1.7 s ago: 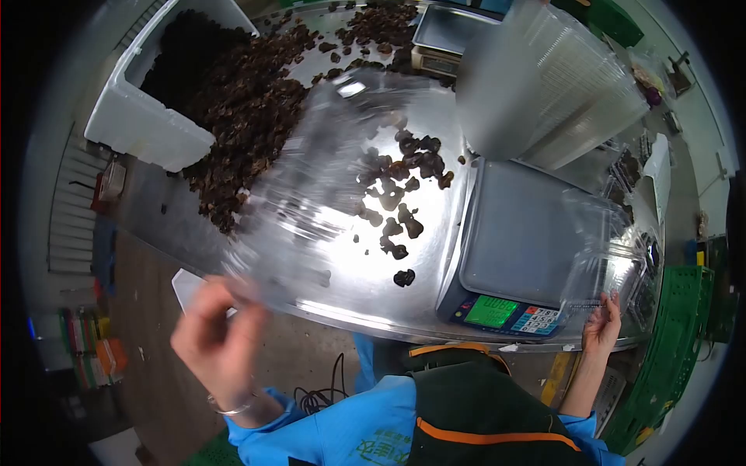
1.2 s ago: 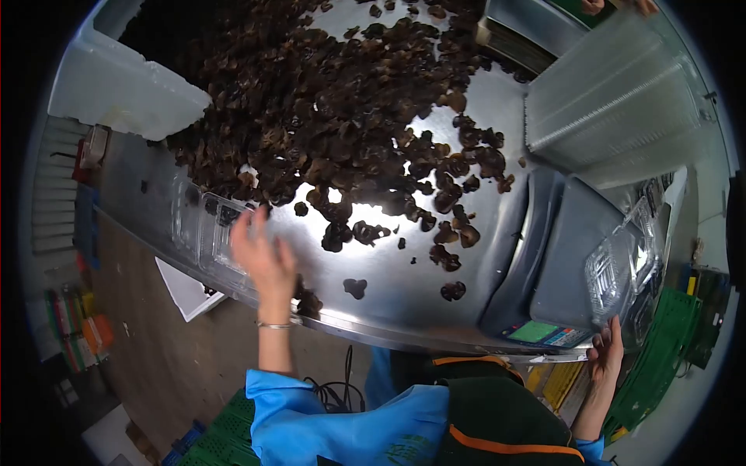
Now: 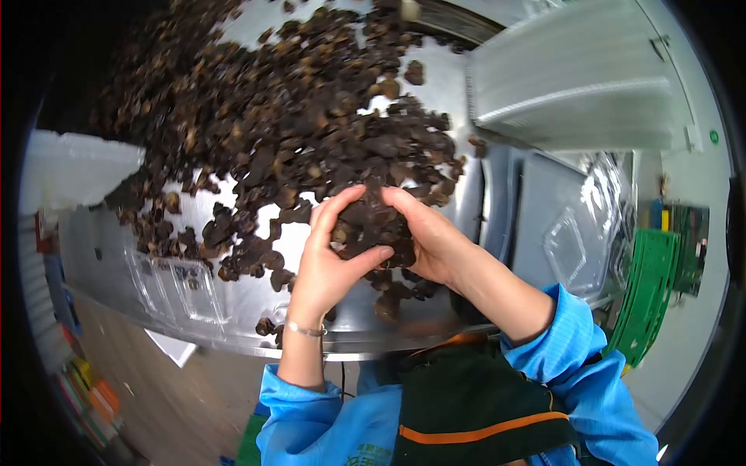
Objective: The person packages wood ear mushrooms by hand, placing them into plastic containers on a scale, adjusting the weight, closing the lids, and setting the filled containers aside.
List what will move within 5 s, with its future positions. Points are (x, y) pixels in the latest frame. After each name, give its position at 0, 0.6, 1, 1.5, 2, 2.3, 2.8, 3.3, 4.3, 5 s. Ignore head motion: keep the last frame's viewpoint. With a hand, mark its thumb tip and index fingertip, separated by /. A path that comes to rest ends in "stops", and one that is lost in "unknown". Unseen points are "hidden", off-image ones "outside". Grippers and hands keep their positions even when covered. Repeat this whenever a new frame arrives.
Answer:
clear plastic clamshell container: (579, 239) (579, 239) (579, 239) (579, 239) (579, 239) (579, 239) (579, 239) (579, 232) (570, 250) (611, 278)
handful of wood ear mushrooms: (373, 227) (584, 251) (582, 246) (582, 246) (582, 246) (582, 246) (582, 246) (582, 246) (581, 253) (616, 278)
small clump of wood ear mushrooms: hidden hidden (432, 287) (426, 250) (610, 255) hidden hidden hidden hidden hidden
left hand: (387, 254)/(361, 192) (589, 278)/(610, 237) (444, 298)/(429, 246) (443, 241)/(430, 237) (603, 261)/(616, 243) (575, 190)/(577, 171) (471, 184)/(471, 182) (609, 259)/(606, 259) (559, 245)/(547, 234) (630, 295)/(635, 277)
right hand: (383, 193)/(366, 198) (605, 262)/(606, 243) (622, 288)/(622, 275) (598, 273)/(601, 267) (620, 264)/(626, 253) (613, 285)/(616, 282) (631, 280)/(629, 271) (611, 252)/(609, 239) (588, 307)/(585, 288) (622, 314)/(623, 305)

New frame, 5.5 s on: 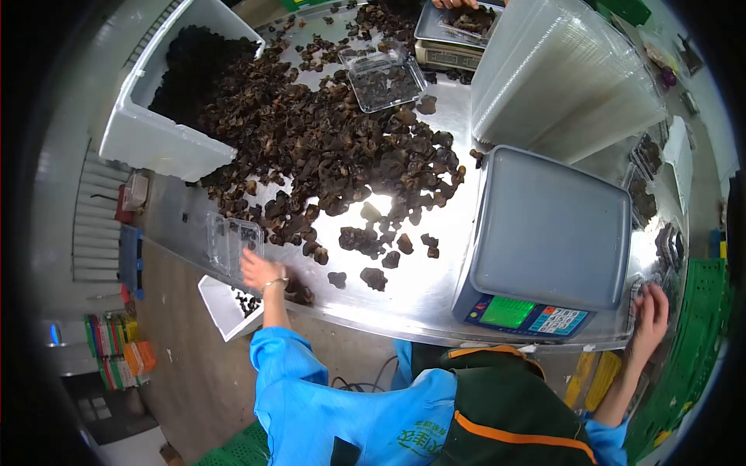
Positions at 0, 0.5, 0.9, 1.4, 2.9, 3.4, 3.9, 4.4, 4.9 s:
clear plastic clamshell container: (235, 243) (514, 224) (581, 258) (583, 242) (555, 231) stops
small clump of wood ear mushrooms: hidden hidden hidden hidden hidden (385, 287) (415, 237) hidden hidden
left hand: (271, 264)/(245, 249) (471, 323)/(499, 309) (343, 240)/(341, 214) (323, 228)/(290, 194) (462, 238)/(458, 199) (390, 283)/(393, 276) (423, 236)/(420, 226) (514, 267)/(541, 218) (330, 221)/(306, 216)
right hand: (650, 297)/(653, 285) (555, 278)/(578, 240) (596, 294)/(607, 278) (596, 285)/(617, 271) (624, 303)/(628, 289) (616, 290)/(614, 279) (562, 267)/(572, 243) (611, 274)/(614, 260) (645, 232)/(639, 217)

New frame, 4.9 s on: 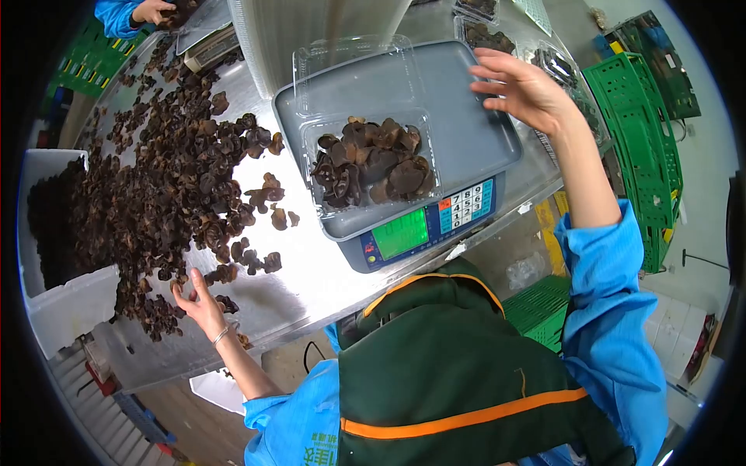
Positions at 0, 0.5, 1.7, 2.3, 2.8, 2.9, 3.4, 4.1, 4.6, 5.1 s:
clear plastic clamshell container: (366, 137) (374, 161) (487, 43) stops
clear plastic clamshell container: hidden hidden outside (482, 71) (457, 116) (423, 121) (418, 111) stops
handful of wood ear mushrooms: hidden hidden hidden hidden hidden hidden (200, 219) (395, 124) (412, 129) (412, 129)
left hand: (194, 272)/(181, 281) (286, 195)/(298, 201) outside (492, 166)/(498, 142) (221, 280)/(199, 270) (167, 286)/(140, 283) (204, 237)/(165, 230) (389, 154)/(364, 92) (362, 152)/(350, 115) (296, 225)/(292, 215)
right hand: (489, 58)/(477, 52) (428, 146)/(439, 121) (582, 86)/(575, 83) (507, 97)/(504, 80) (499, 132)/(510, 119) (432, 96)/(444, 73) (177, 203)/(207, 189) (394, 97)/(390, 101) (487, 145)/(480, 119) (546, 154)/(539, 148)

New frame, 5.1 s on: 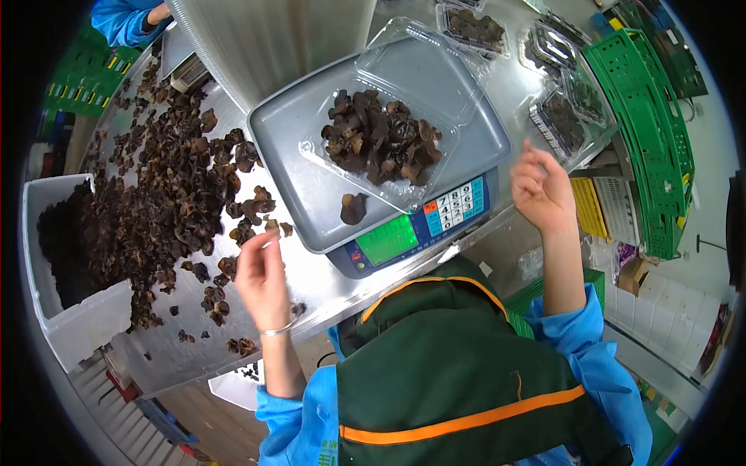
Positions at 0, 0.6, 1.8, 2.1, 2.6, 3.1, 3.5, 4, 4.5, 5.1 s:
clear plastic clamshell container: (394, 122) (394, 122) (394, 122) (394, 122) (391, 113) (374, 148) (468, 98) (560, 30) (601, 2) hidden
clear plastic clamshell container: hidden hidden hidden hidden hidden hidden hidden outside outside (414, 109)
handful of wood ear mushrooms: (380, 139) (380, 139) (380, 139) (380, 139) (380, 139) (373, 144) (472, 97) (559, 32) (601, 3) hidden
left hand: (274, 242)/(271, 233) (324, 143)/(290, 103) (282, 143)/(281, 131) (155, 271)/(155, 262) (270, 127)/(268, 115) (302, 179)/(302, 166) (390, 157)/(379, 146) outside unknown
right hand: (536, 148)/(528, 141) (527, 147)/(518, 138) (463, 131)/(454, 117) (576, 122)/(565, 114) (479, 62)/(498, 78) (438, 195)/(442, 177) (509, 157)/(506, 140) (569, 47)/(556, 47) (553, 68)/(517, 51) (473, 127)/(488, 106)

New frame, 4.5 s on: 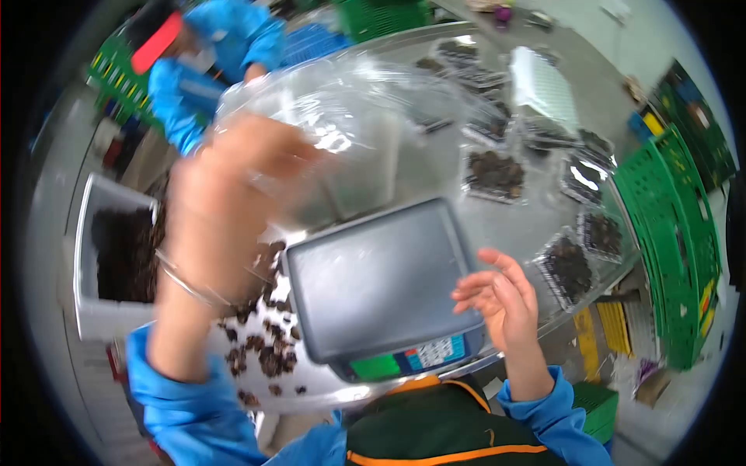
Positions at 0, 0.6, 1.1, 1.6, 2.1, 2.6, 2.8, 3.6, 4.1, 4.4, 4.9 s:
clear plastic clamshell container: (332, 122) (430, 259) (441, 241) stops
dark wood ear mushroom piece: hidden hidden (233, 295) (226, 301) (215, 335) (214, 352) (215, 354) (224, 362) hidden hidden hidden
left hand: (306, 167)/(303, 154) (295, 386)/(257, 379) (225, 312)/(214, 301) (221, 305)/(218, 303) (218, 346)/(212, 339) (218, 360)/(213, 354) (218, 364)/(214, 359) (231, 377)/(226, 376) (236, 433)/(237, 431) (247, 396)/(223, 382) (226, 338)/(219, 328)
right hand: (497, 279)/(476, 255) (448, 301)/(470, 279) (238, 300)/(229, 290) (227, 304)/(229, 295) (221, 342)/(214, 330) (216, 359)/(214, 350) (218, 360)/(217, 351) (228, 367)/(228, 361) (298, 399)/(292, 388) (286, 353)/(288, 338) (260, 316)/(266, 309)

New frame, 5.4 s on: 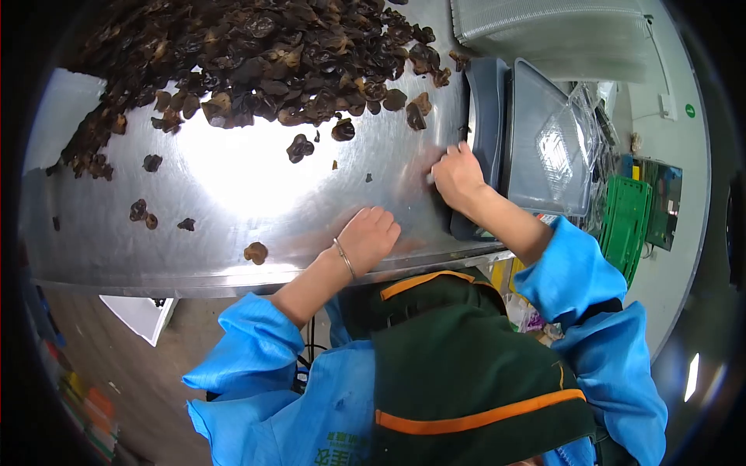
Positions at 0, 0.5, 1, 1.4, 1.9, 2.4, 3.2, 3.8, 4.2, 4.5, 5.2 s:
handful of wood ear mushrooms: hidden hidden hidden hidden hidden (311, 80) (602, 134) (587, 167) (570, 164) stops
brown wood ear mushroom piece: hidden hidden hidden hidden hidden hidden hidden (598, 175) (576, 177) (613, 199) (609, 212)
left hand: (383, 242)/(388, 237) (356, 294)/(357, 281) (371, 274)/(366, 269) (321, 359)/(327, 345) (157, 70)/(118, 82) (268, 144)/(224, 79) (628, 164)/(623, 111) (586, 175)/(607, 147) (554, 167)/(561, 147) (599, 209)/(607, 195) (596, 217)/(598, 203)
right hand: (442, 181)/(440, 175) (473, 269)/(475, 266) (396, 235)/(389, 222) (256, 251)/(242, 248) (336, 40)/outside (360, 24)/(389, 17) (631, 122)/(611, 108) (601, 200)/(592, 181) (570, 192)/(574, 190) (603, 215)/(602, 210) (602, 228)/(603, 224)

